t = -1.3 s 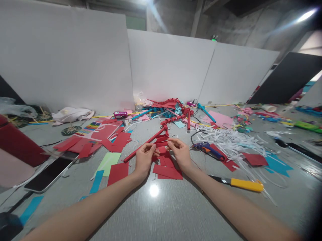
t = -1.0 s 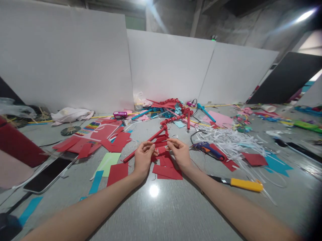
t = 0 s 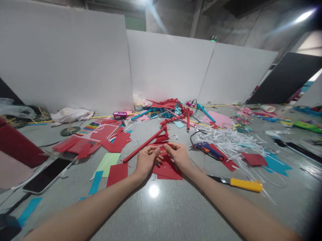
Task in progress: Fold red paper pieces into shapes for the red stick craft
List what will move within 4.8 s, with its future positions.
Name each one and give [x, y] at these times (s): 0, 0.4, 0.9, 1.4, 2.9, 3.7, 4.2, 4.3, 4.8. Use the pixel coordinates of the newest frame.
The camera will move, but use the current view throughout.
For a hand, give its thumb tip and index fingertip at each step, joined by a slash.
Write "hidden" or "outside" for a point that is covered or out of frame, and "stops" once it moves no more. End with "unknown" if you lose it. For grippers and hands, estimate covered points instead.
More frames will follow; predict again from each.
red paper piece: [166, 160] [166, 160] [166, 160] [166, 160] [166, 160] [164, 158] [163, 155] [163, 155] [161, 153]
left hand: [161, 148]/[161, 150] [161, 147]/[161, 151] [160, 147]/[160, 153] [161, 148]/[161, 153] [151, 148]/[150, 145] [151, 149]/[151, 146] [158, 148]/[159, 146] [161, 149]/[161, 149] [160, 147]/[158, 149]
right hand: [165, 145]/[165, 150] [168, 142]/[166, 151] [170, 141]/[166, 152] [162, 149]/[161, 149] [170, 144]/[169, 136] [162, 152]/[166, 151] [164, 147]/[165, 145] [165, 146]/[165, 145] [162, 148]/[161, 145]

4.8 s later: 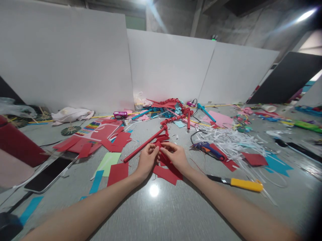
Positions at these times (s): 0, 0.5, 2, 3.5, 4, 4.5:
red paper piece: [162, 153] [162, 150] [161, 145] [161, 149] stops
left hand: [160, 146]/[158, 149] [159, 145]/[157, 143] [155, 145]/[154, 143] [160, 147]/[156, 140] [162, 148]/[161, 144] [162, 148]/[161, 145]
right hand: [162, 148]/[161, 145] [161, 150]/[158, 146] [166, 144]/[162, 147] [163, 149]/[165, 146] stops

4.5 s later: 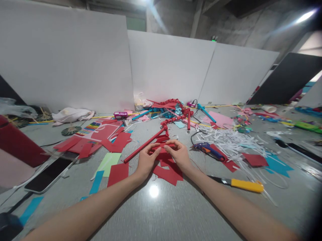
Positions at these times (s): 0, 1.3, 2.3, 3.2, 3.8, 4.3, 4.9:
left hand: [162, 148]/[161, 145] [159, 147]/[159, 143] [163, 149]/[163, 148] [164, 150]/[163, 149] [163, 149]/[162, 151] [163, 149]/[162, 152] [162, 149]/[162, 154]
right hand: [165, 146]/[166, 145] [167, 145]/[167, 140] [165, 146]/[167, 146] [166, 146]/[167, 145] [167, 145]/[168, 145] [169, 143]/[168, 143] [163, 149]/[165, 152]

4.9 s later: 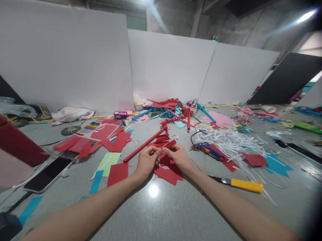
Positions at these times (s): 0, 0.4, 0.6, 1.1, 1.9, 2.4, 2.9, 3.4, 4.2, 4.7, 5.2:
red paper piece: [167, 147] [166, 151] [167, 151] [166, 151] [167, 152] [166, 152] [166, 151] [167, 148] [166, 150] [166, 149] [162, 157]
right hand: [163, 148]/[164, 152] [171, 141]/[170, 149] [172, 140]/[171, 147] [171, 141]/[170, 148] [173, 140]/[171, 145] [175, 139]/[171, 143] [171, 146]/[169, 146] [165, 146]/[168, 153] [171, 141]/[172, 150] [174, 140]/[173, 147] [165, 145]/[164, 152]

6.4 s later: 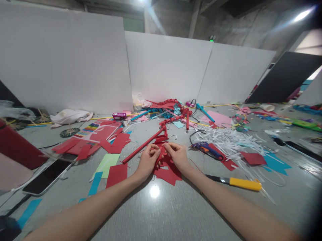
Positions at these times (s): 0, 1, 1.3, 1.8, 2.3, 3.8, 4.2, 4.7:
right hand: [166, 144]/[165, 151] [164, 147]/[161, 148] [162, 149]/[159, 147] [160, 154]/[158, 150] [160, 153]/[158, 154] [164, 149]/[161, 147] stops

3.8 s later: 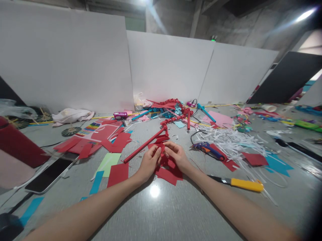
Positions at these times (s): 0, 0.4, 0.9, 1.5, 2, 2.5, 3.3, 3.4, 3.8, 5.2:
red paper piece: [163, 151] [163, 153] [163, 154] [163, 154] [163, 155] [162, 155] [160, 156] [160, 157] [160, 159] [163, 159]
left hand: [162, 148]/[161, 155] [163, 149]/[162, 156] [163, 148]/[161, 156] [163, 149]/[161, 156] [164, 150]/[162, 155] [163, 150]/[163, 155] [161, 148]/[161, 148] [161, 149]/[161, 147] [161, 149]/[161, 149] [161, 148]/[162, 150]
right hand: [165, 148]/[162, 147] [163, 149]/[163, 148] [165, 148]/[163, 149] [165, 147]/[165, 152] stops

